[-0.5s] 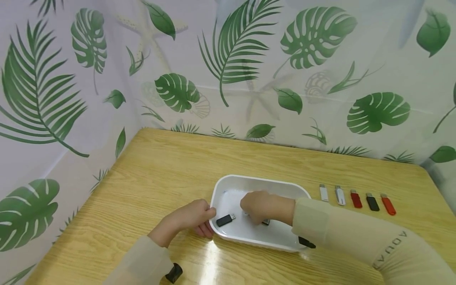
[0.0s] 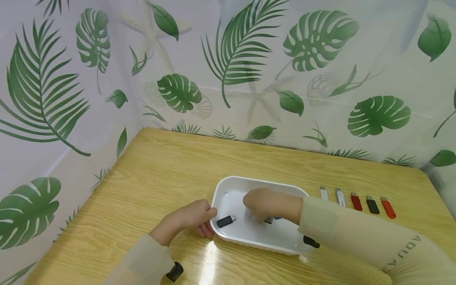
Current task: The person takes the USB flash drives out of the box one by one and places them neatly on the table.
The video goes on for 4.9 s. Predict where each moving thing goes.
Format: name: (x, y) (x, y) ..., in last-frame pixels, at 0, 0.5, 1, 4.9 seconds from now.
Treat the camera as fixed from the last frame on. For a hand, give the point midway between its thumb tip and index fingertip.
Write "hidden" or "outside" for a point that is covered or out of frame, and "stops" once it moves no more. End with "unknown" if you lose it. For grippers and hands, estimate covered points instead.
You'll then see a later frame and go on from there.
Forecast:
red and silver swivel USB drive: (268, 220) (274, 214) (294, 209) hidden
right hand: (262, 209) (272, 205) (290, 202) unknown

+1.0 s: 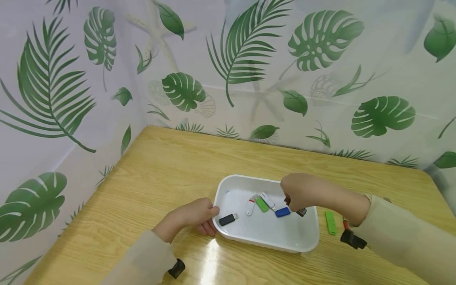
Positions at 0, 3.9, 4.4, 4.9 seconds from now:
red and silver swivel USB drive: (297, 208) hidden (405, 237) (405, 237)

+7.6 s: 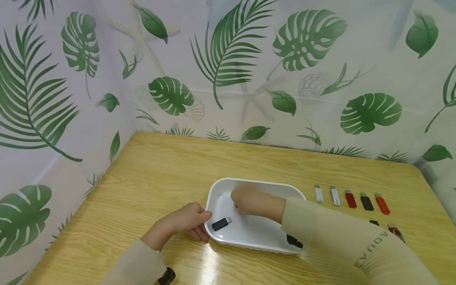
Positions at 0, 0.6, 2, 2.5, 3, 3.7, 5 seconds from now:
white USB drive with red end: (237, 206) (240, 202) (323, 212) (335, 245) (332, 256) (331, 260) (332, 261)
right hand: (247, 201) (249, 198) (323, 213) (333, 239) (329, 246) (328, 248) (287, 209)

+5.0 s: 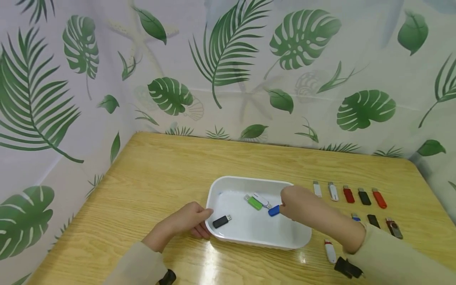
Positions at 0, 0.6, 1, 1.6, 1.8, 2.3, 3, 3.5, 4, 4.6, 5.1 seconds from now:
green USB drive: (254, 202) (254, 202) (254, 202) (254, 202) (254, 201) (255, 200) (256, 198) (289, 192) (333, 212) (352, 236) (352, 252)
right hand: (286, 204) (260, 194) (256, 194) (252, 195) (248, 193) (250, 195) (263, 193) (291, 193) (326, 205) (344, 227) (345, 239)

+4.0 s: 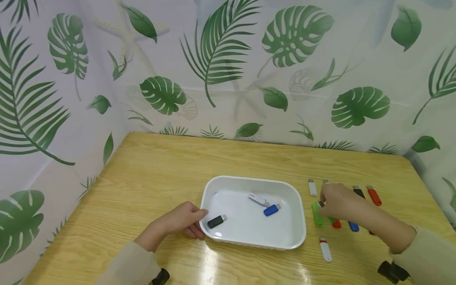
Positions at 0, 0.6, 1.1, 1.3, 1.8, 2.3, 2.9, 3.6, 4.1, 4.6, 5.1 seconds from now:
green USB drive: (326, 211) (346, 235) (346, 251) (346, 253) stops
white USB drive: (258, 199) (258, 199) (258, 199) (258, 199) (258, 199) (258, 199) (256, 206) (252, 215) (240, 213) stops
blue USB drive: (271, 209) (271, 209) (271, 209) (271, 209) (271, 209) (271, 209) (271, 209) (270, 216) (249, 212) stops
black USB drive: (217, 221) (217, 221) (217, 221) (217, 221) (217, 221) (217, 221) (217, 221) (217, 221) (217, 221) (223, 225) (234, 219)
right hand: (320, 204) (338, 226) (340, 237) (341, 242) (343, 240) (314, 199) (260, 199) (275, 205) (240, 209) (230, 216) (257, 195)

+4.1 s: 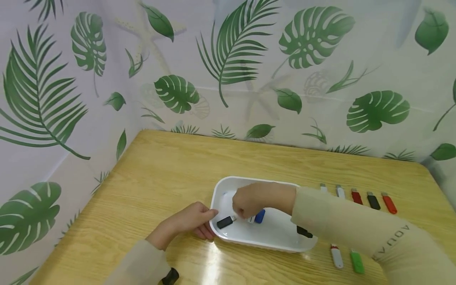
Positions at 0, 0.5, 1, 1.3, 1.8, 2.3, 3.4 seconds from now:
blue USB drive: (260, 215) (260, 215) (260, 215) (260, 213) (265, 212) (266, 214) (271, 208)
black USB drive: (226, 222) (233, 226) (244, 220) stops
right hand: (250, 210) (240, 217) (268, 197) (270, 203) (264, 204) (259, 202) (264, 198)

